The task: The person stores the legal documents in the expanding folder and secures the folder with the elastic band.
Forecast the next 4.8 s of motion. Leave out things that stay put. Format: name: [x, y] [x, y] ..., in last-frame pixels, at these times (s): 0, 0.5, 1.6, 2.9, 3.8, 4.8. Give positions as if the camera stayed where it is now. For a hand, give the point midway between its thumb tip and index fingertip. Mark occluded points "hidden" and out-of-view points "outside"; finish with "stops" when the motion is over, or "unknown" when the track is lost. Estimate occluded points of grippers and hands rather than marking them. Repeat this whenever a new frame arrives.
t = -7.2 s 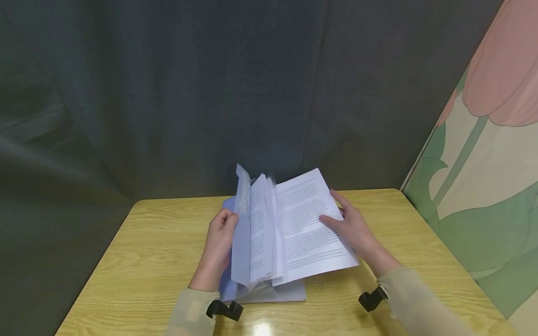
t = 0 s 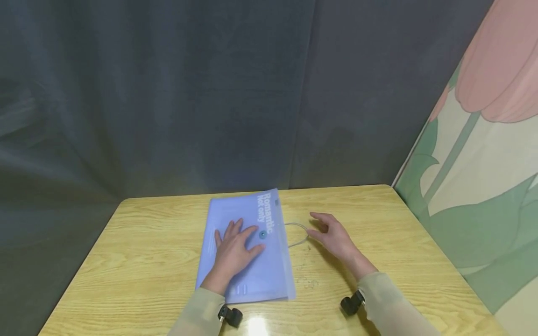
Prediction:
gray elastic loop: [304, 234] [304, 234] [302, 232] [285, 228] [269, 232] [266, 234]
right hand: [316, 222] [314, 225] [309, 232] [289, 225] [274, 232] [270, 237]

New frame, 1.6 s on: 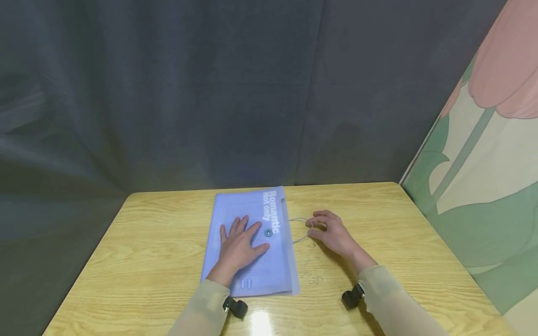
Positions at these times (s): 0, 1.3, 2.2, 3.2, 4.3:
gray elastic loop: [307, 229] [290, 224] [274, 228] stops
right hand: [314, 229] [294, 221] [279, 228] [275, 233] [276, 233]

